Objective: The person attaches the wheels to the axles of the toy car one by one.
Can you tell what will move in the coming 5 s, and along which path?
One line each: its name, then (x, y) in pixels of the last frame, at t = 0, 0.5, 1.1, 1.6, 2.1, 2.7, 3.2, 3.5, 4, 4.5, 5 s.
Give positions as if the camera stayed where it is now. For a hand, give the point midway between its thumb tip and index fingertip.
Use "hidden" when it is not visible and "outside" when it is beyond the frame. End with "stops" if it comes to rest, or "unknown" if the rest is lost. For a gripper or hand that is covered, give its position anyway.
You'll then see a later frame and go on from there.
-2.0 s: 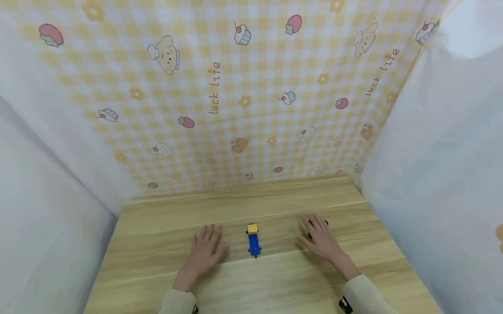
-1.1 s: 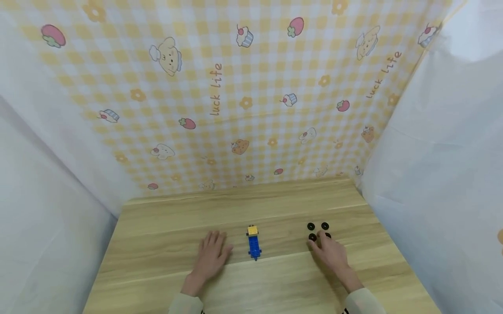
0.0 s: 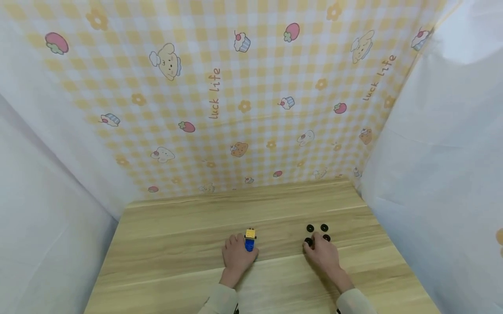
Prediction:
blue and yellow toy car: (250, 242) (246, 236) (249, 235) (254, 230) (253, 233) (253, 232) (253, 228) (256, 231) (255, 233) stops
black toy wheel: (308, 242) (298, 239) (277, 234) (261, 226) (259, 225) (261, 226) (261, 224) (261, 225) hidden hidden hidden
left hand: (247, 247) (244, 241) (251, 235) (254, 232) (253, 234) (254, 230) (255, 227) (255, 230) (254, 231) (253, 236) (254, 235)
right hand: (306, 246) (295, 241) (272, 235) (258, 227) (257, 228) (256, 229) (258, 228) (257, 228) (257, 225) (253, 230) (253, 230)

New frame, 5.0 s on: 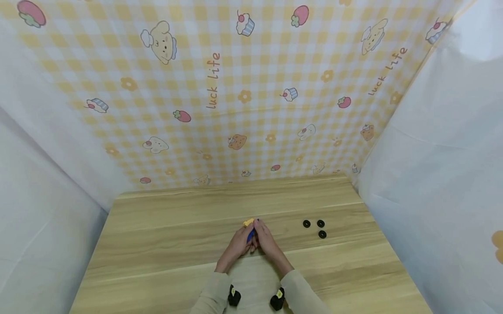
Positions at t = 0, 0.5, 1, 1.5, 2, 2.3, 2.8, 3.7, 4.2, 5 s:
black toy wheel: hidden hidden hidden hidden hidden (252, 224) (250, 223) (250, 223) (249, 223) (245, 216)
black toy wheel: (322, 235) (322, 235) (322, 235) (322, 235) (322, 235) (322, 235) (322, 235) (323, 234) (322, 236) (298, 233)
left hand: (251, 232) (248, 232) (250, 232) (249, 232) (250, 231) (244, 232) (245, 229) (245, 230) (245, 230) (241, 225)
right hand: (250, 227) (249, 228) (250, 227) (249, 228) (248, 227) (248, 226) (282, 230) (320, 236) (320, 239) (292, 235)

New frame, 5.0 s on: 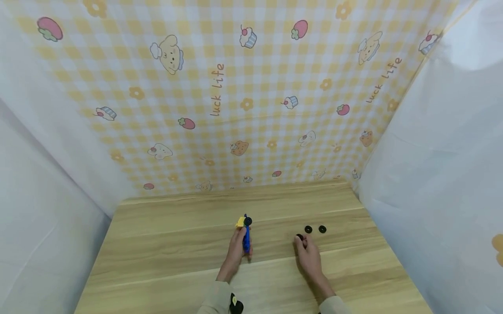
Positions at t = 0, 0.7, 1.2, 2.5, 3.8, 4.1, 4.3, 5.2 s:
black toy wheel: (248, 221) (251, 219) (249, 217) (254, 221) (258, 224) (258, 224) (259, 224) (254, 223)
black toy wheel: (299, 237) (261, 233) (253, 240) hidden hidden hidden hidden hidden
right hand: (294, 240) (257, 236) (250, 243) (249, 245) stops

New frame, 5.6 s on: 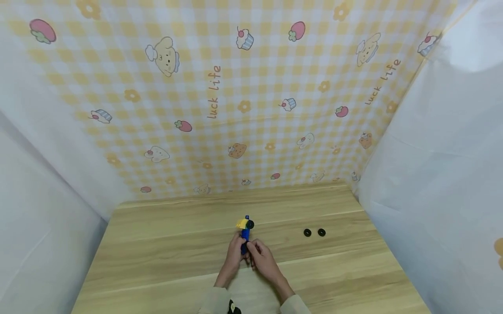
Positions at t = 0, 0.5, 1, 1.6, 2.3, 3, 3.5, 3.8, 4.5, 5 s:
black toy wheel: (250, 224) (240, 223) hidden hidden hidden hidden (236, 224) (237, 223) stops
black toy wheel: (307, 232) (307, 232) (307, 232) (306, 231) (309, 232) (311, 231) (308, 232) (307, 233) (270, 234) (250, 241)
right hand: (245, 249) (249, 247) (261, 247) (302, 231) (308, 233) (308, 233) (308, 233) (305, 235) (268, 237) (247, 244)

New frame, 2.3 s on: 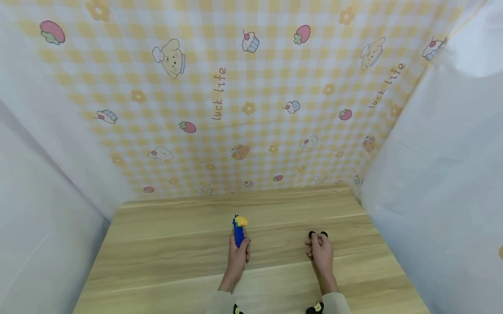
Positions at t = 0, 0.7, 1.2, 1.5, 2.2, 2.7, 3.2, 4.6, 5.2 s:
blue and yellow toy car: (239, 232) (238, 232) (244, 231) (246, 231) (246, 229) (248, 229) (247, 229) (251, 231) (254, 231)
black toy wheel: hidden hidden (239, 225) (240, 224) (239, 222) (242, 222) (241, 222) (245, 224) (249, 226)
black toy wheel: (312, 235) (313, 233) (311, 234) (310, 236) (273, 236) (253, 242) (254, 242) hidden hidden
left hand: (242, 236) (242, 237) (248, 239) (251, 241) (247, 240) (246, 238) (246, 237) (251, 240) (249, 243)
right hand: (310, 236) (310, 236) (310, 236) (308, 237) (270, 239) (249, 246) (250, 245) (250, 247) (246, 244)

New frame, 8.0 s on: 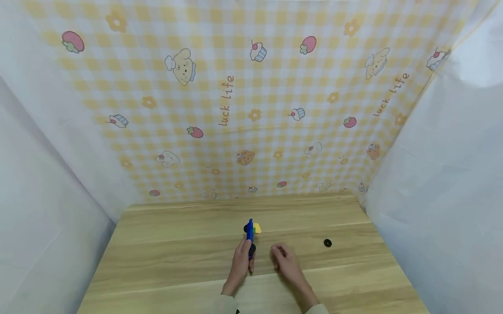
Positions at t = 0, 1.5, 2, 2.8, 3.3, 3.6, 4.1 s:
blue and yellow toy car: (251, 236) (251, 241) (249, 247) (255, 249) stops
black toy wheel: (328, 242) (312, 245) (302, 246) (261, 240) stops
right hand: (270, 249) (307, 245) (297, 248) (257, 244) (255, 244) (257, 241) (260, 243)

